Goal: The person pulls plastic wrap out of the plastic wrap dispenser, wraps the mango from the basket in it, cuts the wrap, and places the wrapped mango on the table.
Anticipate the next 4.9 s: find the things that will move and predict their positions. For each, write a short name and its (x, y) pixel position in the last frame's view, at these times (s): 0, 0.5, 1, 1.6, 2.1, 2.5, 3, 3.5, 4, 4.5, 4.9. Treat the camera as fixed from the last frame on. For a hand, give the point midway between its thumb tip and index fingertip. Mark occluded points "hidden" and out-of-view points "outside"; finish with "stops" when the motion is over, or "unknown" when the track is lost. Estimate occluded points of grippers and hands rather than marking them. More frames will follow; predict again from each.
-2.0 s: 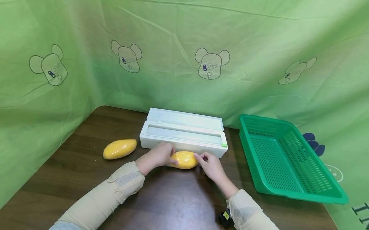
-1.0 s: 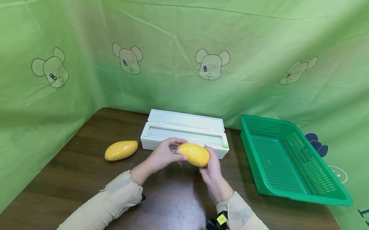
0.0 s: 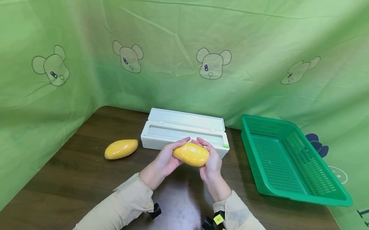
left hand: (191, 142) (192, 141) (194, 143) (194, 148) (194, 150) (195, 153) (198, 151) (196, 146) (196, 145) (195, 147) (193, 143)
right hand: (206, 143) (204, 147) (204, 149) (205, 148) (208, 149) (211, 153) (212, 154) (214, 151) (217, 150) (215, 152) (214, 149)

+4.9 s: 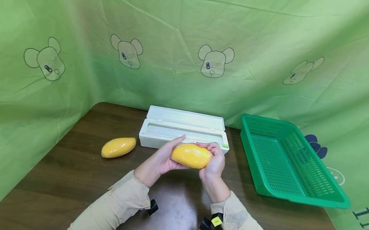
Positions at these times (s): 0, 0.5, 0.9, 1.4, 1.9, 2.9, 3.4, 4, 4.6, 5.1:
yellow mango: (191, 156) (191, 158) (188, 158) (186, 162) (187, 162) (186, 153) (185, 153) (185, 155) (187, 157) (188, 162)
left hand: (193, 143) (192, 150) (191, 151) (190, 154) (190, 155) (187, 143) (186, 144) (188, 145) stops
right hand: (215, 150) (210, 142) (204, 142) (200, 154) (201, 156) (208, 151) (209, 150) (208, 149) (200, 145) (201, 153)

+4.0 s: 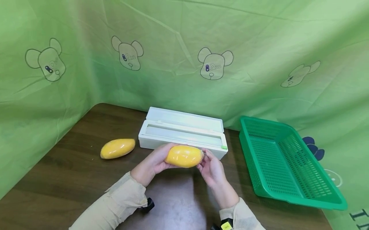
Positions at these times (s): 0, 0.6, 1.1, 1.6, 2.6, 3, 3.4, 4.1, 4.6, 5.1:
yellow mango: (184, 156) (187, 158) (188, 163) (186, 161) (184, 161) (184, 161) (183, 161) (186, 161) (185, 163) (184, 166)
left hand: (187, 146) (188, 145) (189, 145) (194, 150) (190, 151) (189, 151) (188, 149) (184, 152) (184, 153) (188, 159)
right hand: (207, 150) (200, 146) (200, 154) (200, 149) (191, 165) (192, 167) (193, 156) (197, 156) (195, 159) (194, 161)

